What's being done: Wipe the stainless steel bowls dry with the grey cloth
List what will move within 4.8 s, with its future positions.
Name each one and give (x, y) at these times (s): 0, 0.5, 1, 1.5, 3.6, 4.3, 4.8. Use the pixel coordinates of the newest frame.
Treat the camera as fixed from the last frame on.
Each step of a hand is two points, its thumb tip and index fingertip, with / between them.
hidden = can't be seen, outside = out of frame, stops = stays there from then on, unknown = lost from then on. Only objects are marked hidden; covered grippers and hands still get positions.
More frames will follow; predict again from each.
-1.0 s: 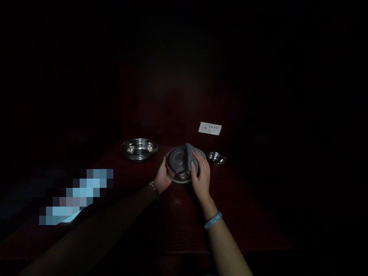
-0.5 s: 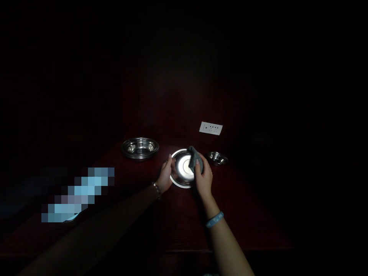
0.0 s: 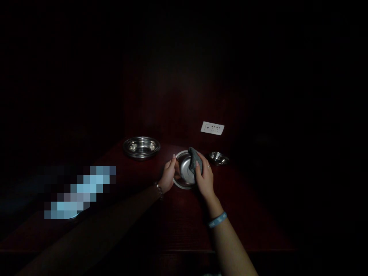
medium stainless steel bowl: (188, 169) (188, 171) (190, 166) (184, 163) (183, 163) (188, 171) (186, 167)
grey cloth: (195, 160) (191, 163) (183, 163) (182, 164) (200, 167) (202, 167) (204, 167)
left hand: (176, 154)/(181, 161) (179, 153)/(184, 158) (175, 160)/(178, 159) (169, 156)/(180, 154) (169, 155)/(177, 153) (175, 153)/(185, 156) (173, 153)/(178, 154)
right hand: (197, 163)/(196, 153) (192, 166)/(191, 154) (178, 176)/(174, 164) (181, 175)/(178, 162) (199, 159)/(193, 161) unknown

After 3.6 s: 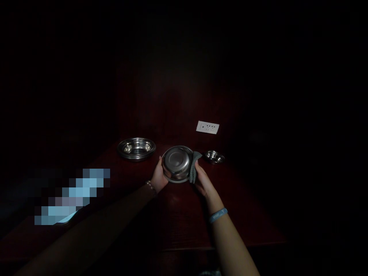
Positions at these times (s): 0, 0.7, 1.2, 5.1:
medium stainless steel bowl: (178, 163) (183, 171) (181, 166) (184, 172)
left hand: (165, 155)/(172, 154) (169, 153)/(180, 156) (168, 153)/(173, 154) (173, 160)/(178, 158)

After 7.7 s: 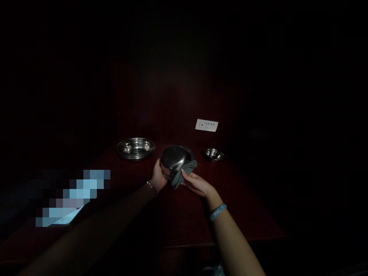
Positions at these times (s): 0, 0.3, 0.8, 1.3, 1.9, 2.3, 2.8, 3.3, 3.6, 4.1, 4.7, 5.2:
medium stainless steel bowl: (175, 162) (178, 159) (183, 156) (182, 167) (181, 164) (176, 162) (183, 157) (181, 152) (180, 154) (177, 159) (181, 166) (183, 166)
grey cloth: (183, 172) (184, 172) (192, 166) (201, 164) (197, 164) (188, 168) (196, 161) (180, 165) (178, 169) (171, 171) (184, 156) (180, 165)
left hand: (164, 156)/(171, 152) (163, 156)/(173, 150) (169, 157)/(179, 153) (165, 155)/(176, 153) (166, 157)/(172, 152) (161, 158)/(170, 152) (167, 158)/(176, 156) (164, 153)/(177, 151) (165, 151)/(175, 149) (165, 153)/(173, 153) (173, 158)/(177, 155) (173, 158)/(176, 155)
right hand: (181, 170)/(175, 174) (182, 168)/(176, 171) (187, 161)/(183, 161) (196, 157)/(192, 159) (195, 156)/(189, 156) (183, 164)/(178, 166) (190, 156)/(185, 157) (185, 171)/(181, 167) (184, 172)/(177, 166) (174, 177)/(171, 170) (191, 163)/(188, 155) (183, 172)/(176, 161)

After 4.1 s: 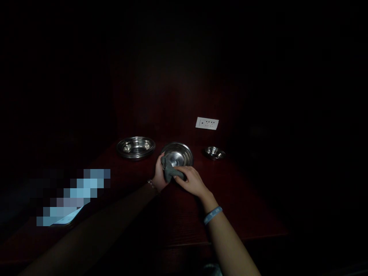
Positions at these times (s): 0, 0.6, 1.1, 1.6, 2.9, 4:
medium stainless steel bowl: (177, 158) (182, 165) (184, 165) (183, 166) (181, 165) (178, 164)
grey cloth: (171, 170) (184, 155) (180, 163) (178, 171) (183, 170) (197, 159)
left hand: (165, 152)/(173, 152) (173, 157)/(177, 154) (173, 156)/(176, 154) (173, 157)/(178, 155) (173, 155)/(177, 155) (170, 154)/(176, 153)
right hand: (174, 176)/(171, 169) (191, 161)/(188, 153) (183, 171)/(176, 160) (183, 171)/(179, 175) (183, 170)/(183, 173) (215, 154)/(202, 152)

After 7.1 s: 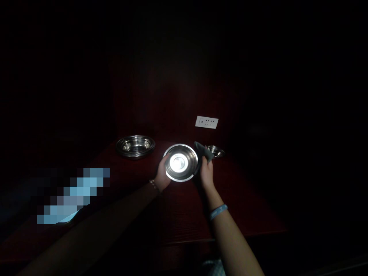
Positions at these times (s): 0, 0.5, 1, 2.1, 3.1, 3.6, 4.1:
medium stainless steel bowl: (180, 163) (178, 161) (179, 161) (173, 157) stops
grey cloth: (204, 153) (206, 160) (208, 166) (200, 166) (192, 167) (196, 168) (196, 169)
left hand: (170, 154)/(175, 152) (165, 154)/(171, 152) (167, 153)/(172, 151) (160, 153)/(166, 150) stops

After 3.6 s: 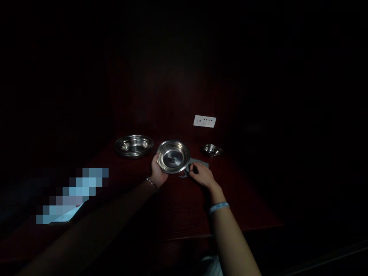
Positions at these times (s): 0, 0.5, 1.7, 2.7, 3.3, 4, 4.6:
right hand: (190, 171)/(191, 170) (188, 178)/(190, 172) (191, 175)/(191, 172) (191, 177)/(186, 169) (189, 174)/(185, 169) (187, 169)/(185, 169) (201, 155)/(199, 152)

